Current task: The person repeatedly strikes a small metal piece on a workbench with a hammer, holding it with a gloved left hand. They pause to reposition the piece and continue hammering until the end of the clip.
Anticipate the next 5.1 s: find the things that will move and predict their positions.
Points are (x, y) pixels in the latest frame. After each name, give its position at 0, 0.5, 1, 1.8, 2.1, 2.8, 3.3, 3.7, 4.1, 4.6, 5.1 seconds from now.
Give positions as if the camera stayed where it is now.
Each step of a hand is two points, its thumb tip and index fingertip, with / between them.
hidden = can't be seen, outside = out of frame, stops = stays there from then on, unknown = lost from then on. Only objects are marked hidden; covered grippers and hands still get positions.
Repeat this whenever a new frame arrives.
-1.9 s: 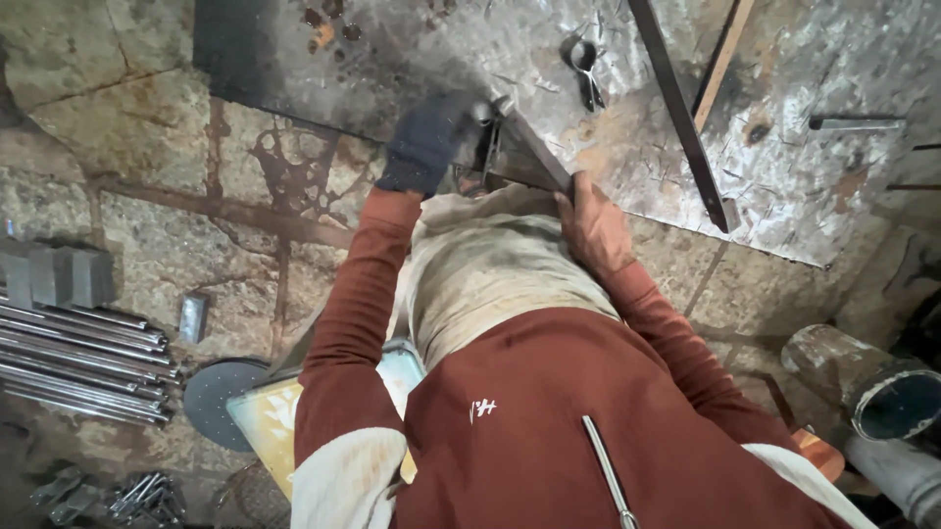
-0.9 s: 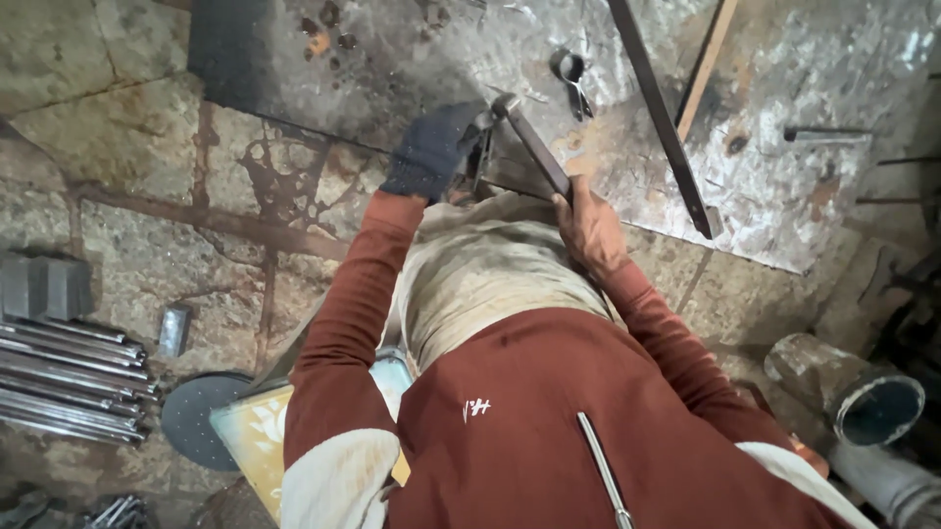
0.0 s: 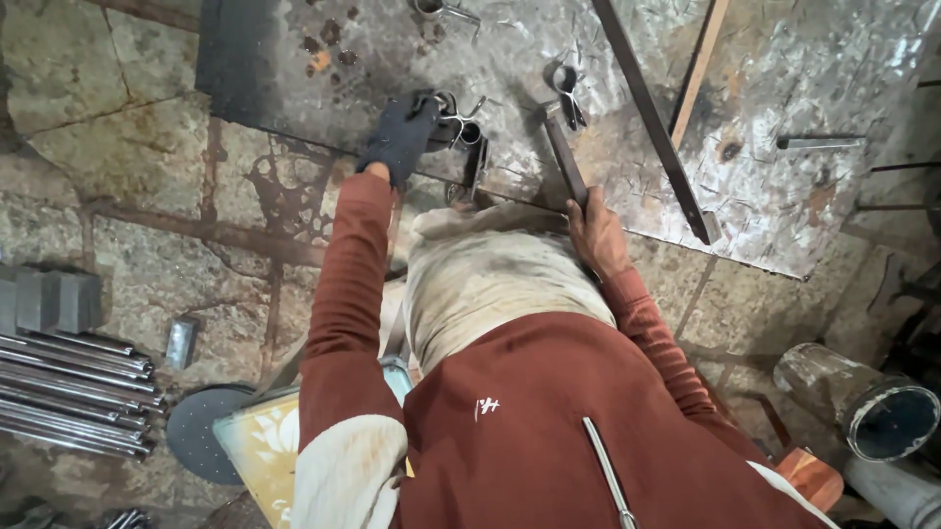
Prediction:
metal ring clamp with flared tabs: (457, 119) (444, 79) (452, 74) (504, 40) (505, 47) (509, 61) (503, 68) (492, 70) (491, 70) (498, 71) (482, 70)
left hand: (435, 102)/(443, 99) (449, 85)/(445, 60) (450, 77)/(451, 52) (505, 40)/(502, 14) (506, 38)/(509, 20) (510, 63)/(510, 40) (504, 68)/(500, 46) (497, 67)/(503, 48) (476, 70)/(502, 31) (500, 61)/(489, 51) (472, 101)/(467, 45)
right hand: (572, 203)/(586, 194) (569, 206)/(580, 198) (568, 205)/(580, 198) (562, 200)/(578, 188) (568, 196)/(581, 187) (569, 185)/(579, 171) (564, 194)/(579, 174) (559, 195)/(579, 182) (568, 204)/(583, 196) stops

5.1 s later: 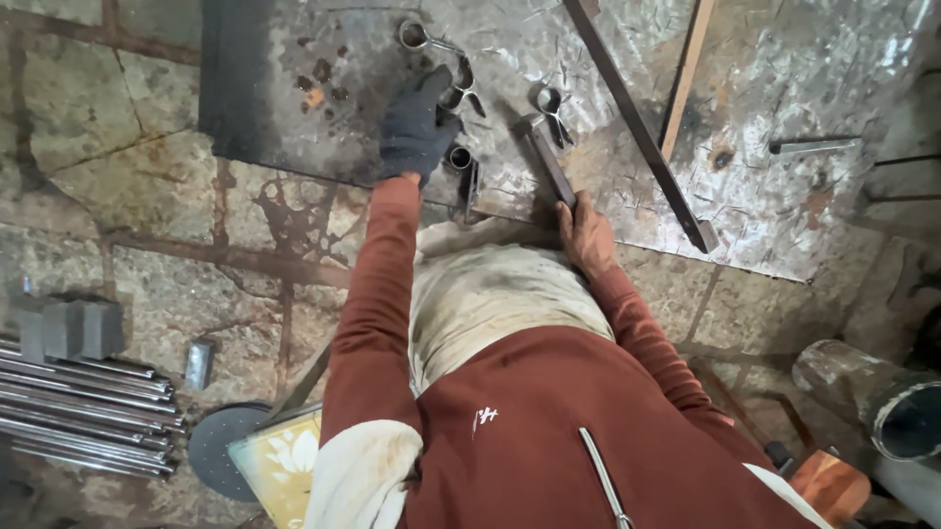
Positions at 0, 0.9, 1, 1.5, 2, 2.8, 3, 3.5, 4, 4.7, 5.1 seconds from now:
hammer with flat dark handle: (553, 168) (518, 140) (527, 137) (523, 123) (559, 148) (565, 150) (550, 158) (444, 204) (440, 199) (467, 162) (531, 187)
metal ring clamp with flared tabs: (462, 90) (465, 97) (464, 99) (469, 95) (442, 101) (398, 202) (396, 198) (397, 193) (405, 192) (398, 179) (396, 203)
left hand: (454, 119)/(445, 68) (448, 108)/(449, 89) (450, 109)/(450, 91) (453, 104)/(456, 85) (447, 114)/(443, 78) (403, 200)/(396, 189) (410, 193)/(394, 187) (401, 184)/(393, 175) (409, 184)/(401, 176) (415, 178)/(413, 180) (417, 207)/(423, 215)
right hand: (560, 205)/(573, 199) (536, 177)/(550, 167) (539, 177)/(552, 164) (537, 165)/(549, 158) (565, 186)/(578, 180) (561, 184)/(581, 166) (551, 194)/(568, 174) (463, 233)/(468, 213) (472, 219)/(471, 199) (482, 200)/(492, 183) (532, 222)/(544, 228)

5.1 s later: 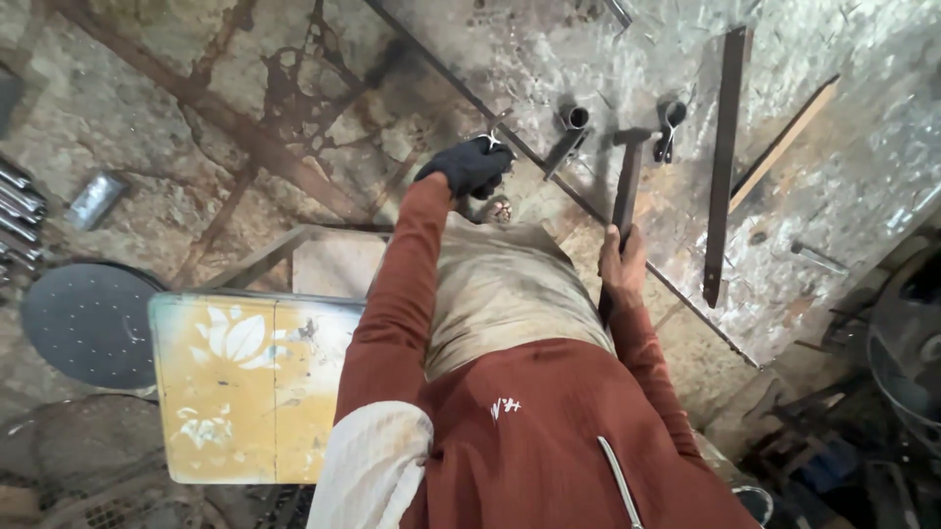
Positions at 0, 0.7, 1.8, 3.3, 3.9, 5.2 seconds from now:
hammer with flat dark handle: (626, 194) (617, 210) (571, 178) (560, 133) (613, 181) (611, 168)
metal ring clamp with flared tabs: (490, 140) (514, 170) (484, 130) (482, 130) (481, 160) (546, 120)
left hand: (512, 155)/(507, 165) (543, 196)/(528, 204) (491, 124)/(484, 120) (501, 134)/(492, 139) (497, 182)/(492, 198) (554, 142)/(551, 141)
right hand: (612, 227)/(613, 237) (604, 241)/(610, 244) (566, 213)/(583, 194) (558, 168)/(573, 157) (601, 206)/(613, 209) (603, 198)/(619, 194)

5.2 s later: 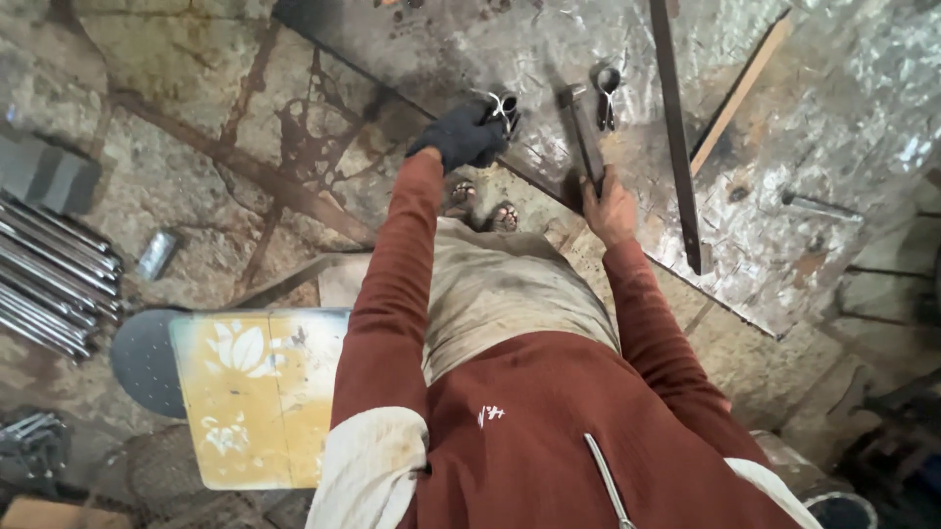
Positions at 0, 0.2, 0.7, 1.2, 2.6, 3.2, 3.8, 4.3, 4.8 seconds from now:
hammer with flat dark handle: (587, 144) (584, 142) (578, 141) (565, 144) (569, 143) (568, 141) (583, 141) (570, 146) (582, 155)
metal ring clamp with flared tabs: (501, 107) (474, 68) (445, 55) (462, 33) (492, 29) (495, 28) (517, 29) stops
left hand: (507, 125)/(509, 127) (477, 75)/(454, 72) (451, 83)/(426, 11) (447, 50)/outside (493, 32)/outside (479, 30)/outside (466, 45)/outside (471, 39)/outside (463, 40)/(485, 5)
right hand: (584, 176)/(600, 169) (584, 175)/(603, 160) (568, 158)/(588, 156) (561, 151)/(579, 149) (563, 148)/(582, 151) (563, 141)/(582, 150) (568, 148)/(589, 149) (564, 159)/(587, 139) (569, 131)/(596, 122)

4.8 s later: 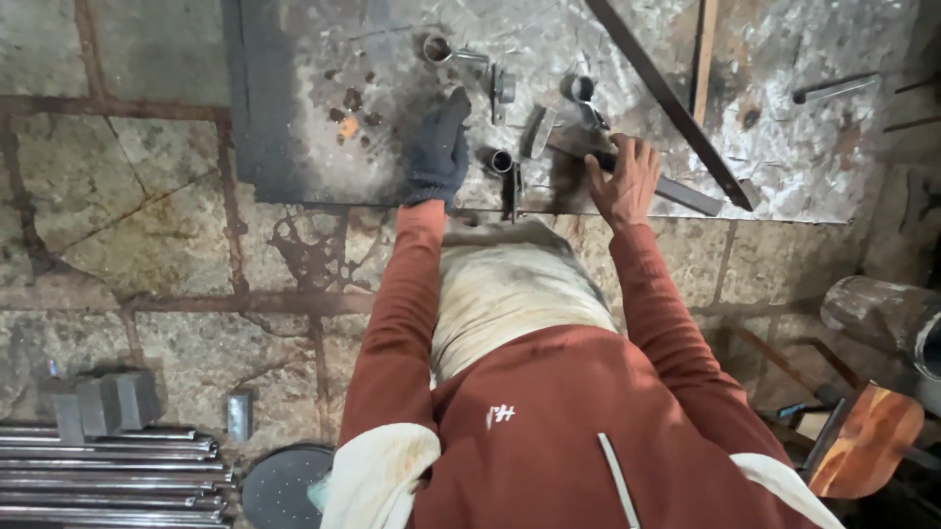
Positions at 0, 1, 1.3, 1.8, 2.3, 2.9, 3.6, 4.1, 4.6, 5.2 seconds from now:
hammer with flat dark handle: (606, 162) (616, 161) (616, 161) (616, 161) (616, 161) (616, 161) (582, 155) (702, 96) (718, 110) (718, 110)
metal ring clamp with flared tabs: (587, 98) (651, 158) (613, 163) (571, 193) (576, 195) (570, 175) (455, 143) (449, 153) (459, 161) (464, 173)
left hand: (455, 129)/(463, 92) (463, 120)/(461, 118) (515, 170)/(518, 133) (527, 187)/(534, 165) (541, 204)/(546, 170) (547, 196)/(543, 155) (445, 163)/(429, 128) (449, 164)/(428, 137) (457, 175)/(439, 148) (461, 179)/(446, 154)
right hand: (588, 156)/(612, 136) (631, 180)/(634, 179) (600, 188)/(605, 181) (572, 209)/(574, 196) (574, 205)/(586, 195) (587, 193)/(597, 173) (585, 176)/(588, 143) (707, 125)/(721, 101) (613, 146)/(634, 109) (499, 167)/(486, 133)

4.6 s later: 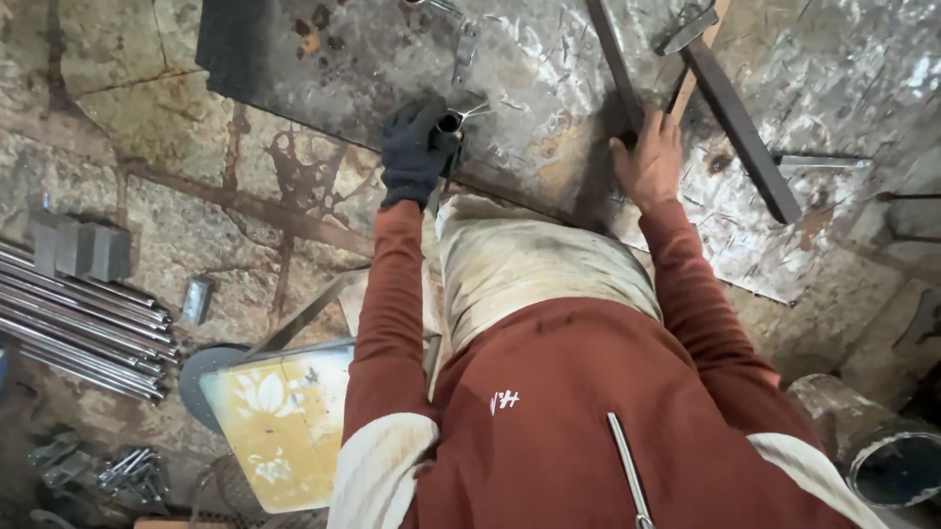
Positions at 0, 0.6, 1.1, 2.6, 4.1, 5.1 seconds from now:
metal ring clamp with flared tabs: (457, 119) (463, 131) (477, 136) (479, 121) (494, 146) (501, 192)
left hand: (454, 137)/(441, 103) (457, 141)/(447, 111) (458, 160)/(455, 125) (457, 132)/(462, 106) (483, 174)/(468, 104) (501, 221)/(479, 137)
right hand: (618, 141)/(647, 106) (499, 137)/(492, 98) (514, 125)/(490, 118) (518, 114)/(491, 102) (516, 140)/(514, 126) (550, 199)/(509, 193)

